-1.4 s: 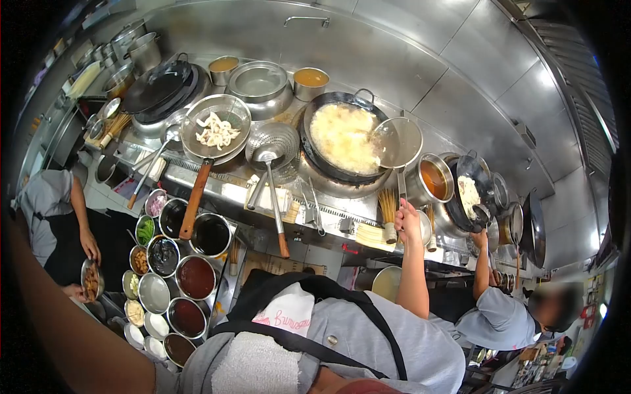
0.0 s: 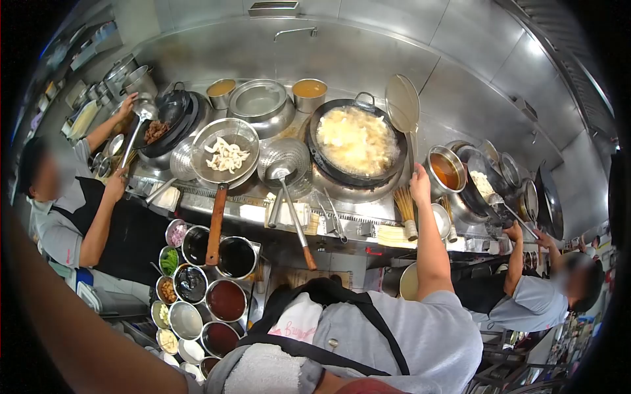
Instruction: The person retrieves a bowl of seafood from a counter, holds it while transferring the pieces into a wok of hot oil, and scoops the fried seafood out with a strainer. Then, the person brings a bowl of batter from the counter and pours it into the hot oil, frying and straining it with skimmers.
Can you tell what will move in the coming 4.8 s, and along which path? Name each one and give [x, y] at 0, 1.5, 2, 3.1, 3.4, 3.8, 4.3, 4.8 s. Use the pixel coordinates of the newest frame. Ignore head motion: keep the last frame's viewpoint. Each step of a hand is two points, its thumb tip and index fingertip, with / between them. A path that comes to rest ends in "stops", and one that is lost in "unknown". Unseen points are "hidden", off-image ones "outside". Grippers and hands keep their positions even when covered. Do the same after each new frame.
fine mesh skimmer with metal handle: [402, 103] [383, 110] [350, 131] hidden hidden hidden [366, 128] [366, 121]
right hand: [416, 172]/[417, 161] [410, 201]/[409, 186] [386, 198]/[383, 185] [382, 185]/[375, 176] [353, 176]/[348, 169] [368, 189]/[366, 181] [404, 197]/[403, 188] [394, 200]/[392, 191]

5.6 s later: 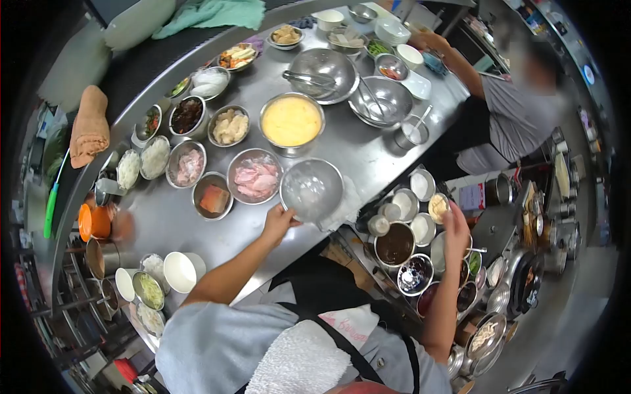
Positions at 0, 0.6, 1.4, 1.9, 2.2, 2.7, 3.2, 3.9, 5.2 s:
empty steel bowl with white residue: [312, 190] [227, 179] [267, 144] [278, 108] [263, 80] stops
steel pot of yellow batter: [292, 122] [292, 122] [374, 144] [391, 156] stops
steel bowl of pink raw fillets: [254, 176] [254, 176] [254, 176] [254, 176] [254, 176] [254, 177] [278, 182] [314, 193] [314, 193]
steel bowl with orange-red slab: [212, 197] [212, 197] [212, 197] [212, 197] [212, 197] [206, 197] [232, 210] [274, 230] [274, 230]
steel bowl of pale pink pieces: [186, 164] [186, 164] [186, 164] [186, 164] [186, 164] [186, 164] [186, 164] [195, 163] [273, 184]
steel bowl of beige chunks: [229, 126] [229, 126] [229, 126] [229, 126] [229, 126] [229, 126] [229, 126] [230, 127] [327, 142]
white wiping cloth: [342, 209] [342, 209] [342, 209] [342, 209] [342, 209] [337, 203] [345, 175] [354, 171] [351, 186]
left hand: [294, 209]/[297, 206] [216, 206]/[219, 201] [255, 169]/[255, 164] [283, 128]/[283, 128] [269, 100]/[269, 101] [236, 179]/[230, 177] [257, 203]/[250, 204] [223, 156]/[226, 146] [220, 4]/[212, 2]
right hand: [449, 214]/[451, 203] [319, 127]/[323, 130] [399, 160]/[400, 163] [416, 178]/[414, 180] [429, 192]/[427, 187] [326, 237]/[329, 216] [335, 201]/[334, 185] [342, 200]/[341, 188] [384, 271]/[386, 258]

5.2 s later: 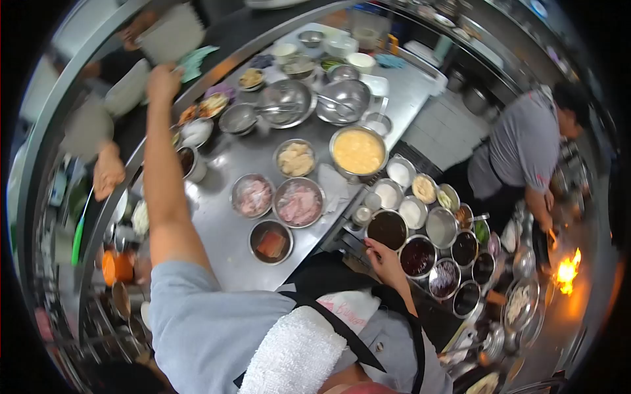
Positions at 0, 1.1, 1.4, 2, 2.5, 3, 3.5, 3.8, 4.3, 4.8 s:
wire strainer with wooden handle: [521, 304] [521, 304] [521, 304] [521, 304] [523, 312] [514, 387] [523, 383] [536, 330] [520, 309] [520, 306]
bunch of white seafood pieces: [517, 304] [517, 304] [517, 304] [517, 304] [520, 310] [515, 383] outside hidden hidden hidden
left hand: [182, 69]/[177, 69] [388, 324]/[392, 319] [367, 298]/[368, 292] [512, 294]/[511, 292] [500, 312]/[497, 312] [492, 375]/[492, 371] [491, 370]/[495, 367] [499, 337]/[497, 332] [495, 315]/[489, 313] [502, 342]/[504, 341]
right hand: [370, 252]/[369, 240] [350, 384]/[348, 383] outside outside outside outside outside outside outside outside

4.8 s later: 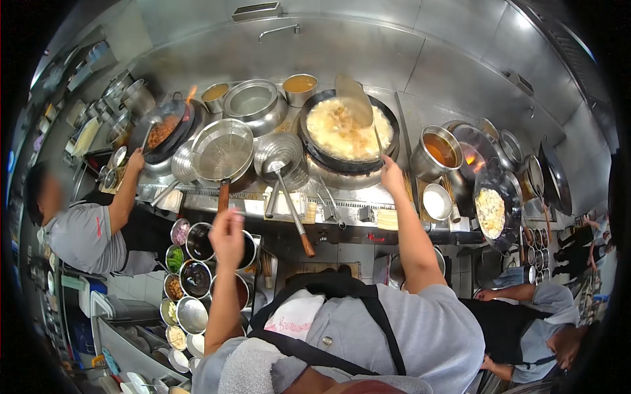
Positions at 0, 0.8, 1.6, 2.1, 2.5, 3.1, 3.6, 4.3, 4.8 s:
fine mesh skimmer with metal handle: [354, 100] [342, 128] [376, 117] [238, 140] [223, 148] stops
left hand: [238, 218]/[236, 211] [286, 250]/[285, 247] [283, 269]/[285, 267] [277, 287]/[280, 281] [273, 302]/[274, 300] [289, 318]/[289, 320] [293, 320]/[291, 320] [283, 341]/[281, 340] [283, 339]/[284, 343]
right hand: [385, 165]/[384, 155] [393, 197]/[388, 185] [405, 201]/[404, 188] [270, 208]/[264, 201] [267, 238]/[262, 246] [403, 347]/[400, 345] [400, 355]/[396, 357] [389, 345]/[386, 345] [380, 327]/[380, 327]

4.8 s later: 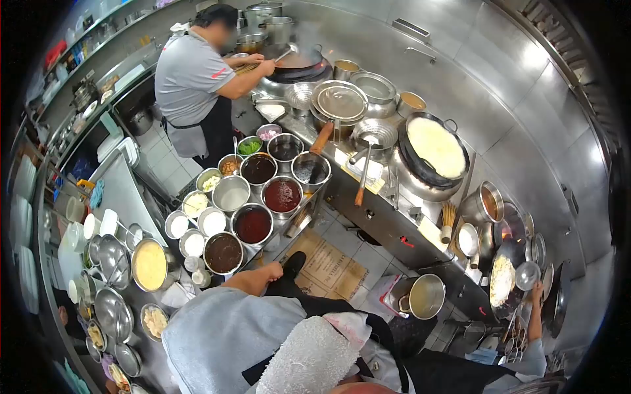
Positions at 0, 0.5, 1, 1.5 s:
left hand: [282, 275]/[280, 278] [277, 273]/[275, 278] [296, 268]/[297, 268] [306, 262]/[306, 259]
right hand: [371, 315]/[370, 315] [374, 324]/[371, 322] outside outside

